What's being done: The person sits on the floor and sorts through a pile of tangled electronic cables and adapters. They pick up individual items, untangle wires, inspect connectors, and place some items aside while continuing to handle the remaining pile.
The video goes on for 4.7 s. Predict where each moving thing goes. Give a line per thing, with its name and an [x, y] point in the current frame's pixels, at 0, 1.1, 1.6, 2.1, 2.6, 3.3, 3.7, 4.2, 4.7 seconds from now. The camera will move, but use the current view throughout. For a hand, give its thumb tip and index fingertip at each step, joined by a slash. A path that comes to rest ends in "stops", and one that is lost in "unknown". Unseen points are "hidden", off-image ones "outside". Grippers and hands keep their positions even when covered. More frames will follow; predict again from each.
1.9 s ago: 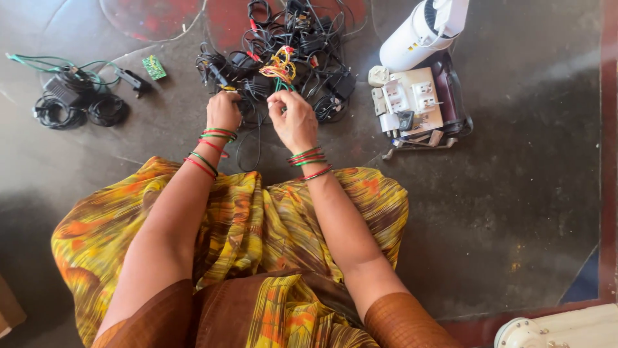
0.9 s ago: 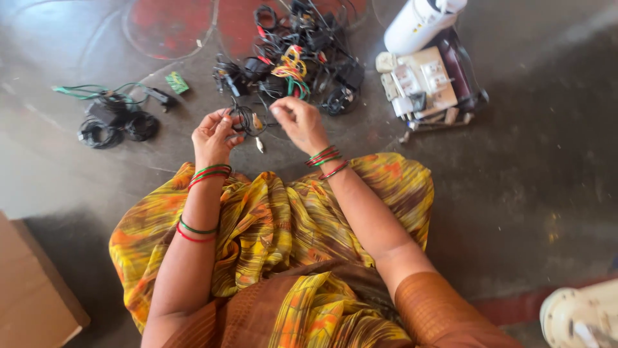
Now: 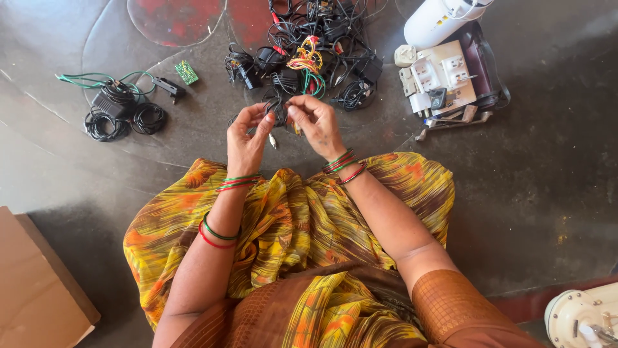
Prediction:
left hand: [270, 116]/[268, 109] [265, 114]/[265, 115] [273, 121]/[277, 121] [259, 115]/[265, 117] [274, 115]/[263, 107] [262, 110]/[266, 113] [249, 106]/[253, 109] [265, 112]/[264, 114] [248, 107]/[253, 110]
right hand: [291, 109]/[287, 105] [280, 119]/[284, 114] [283, 120]/[282, 116] [283, 126]/[279, 131] [290, 114]/[287, 113] [294, 108]/[292, 108] [309, 100]/[306, 103] [284, 116]/[286, 110] [301, 105]/[296, 111]

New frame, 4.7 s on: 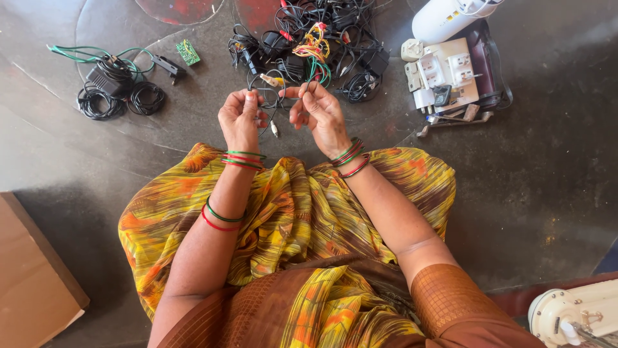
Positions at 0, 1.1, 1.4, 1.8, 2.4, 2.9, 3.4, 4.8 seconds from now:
black RCA cable with yellow and white plugs: [271, 99] [279, 97] [279, 97] [275, 98] [281, 103] [285, 98] stops
left hand: [251, 92]/[256, 95] [263, 95]/[266, 92] [265, 96]/[264, 91] [281, 109]/[275, 105] [253, 97]/[263, 101] [272, 98]/[276, 102] [270, 99]/[275, 102] [244, 99]/[256, 105]
right hand: [308, 92]/[302, 98] [305, 94]/[309, 75] [303, 93]/[315, 77] [293, 100]/[293, 97] [310, 91]/[306, 91] [303, 94]/[303, 91] [297, 97]/[299, 95] [320, 87]/[315, 86]

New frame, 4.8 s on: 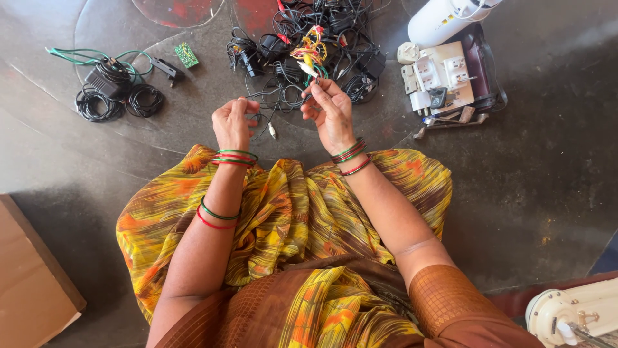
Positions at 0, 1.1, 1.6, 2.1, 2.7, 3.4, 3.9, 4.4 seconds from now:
black RCA cable with yellow and white plugs: [282, 100] [289, 106] [288, 104] [294, 110] [281, 106] [274, 109] [278, 109] [261, 108]
left hand: [241, 100]/[254, 106] [275, 101]/[275, 107] [237, 96]/[243, 89] [280, 115]/[282, 108] [283, 109]/[282, 105] [268, 101]/[270, 97] [278, 107]/[272, 103] [264, 95]/[258, 96]
right hand: [317, 87]/[313, 87] [311, 88]/[303, 88] [312, 88]/[306, 91] [314, 86]/[308, 88] [308, 90]/[294, 85] [279, 110]/[281, 102] [284, 114]/[288, 109] [268, 130]/[280, 133]

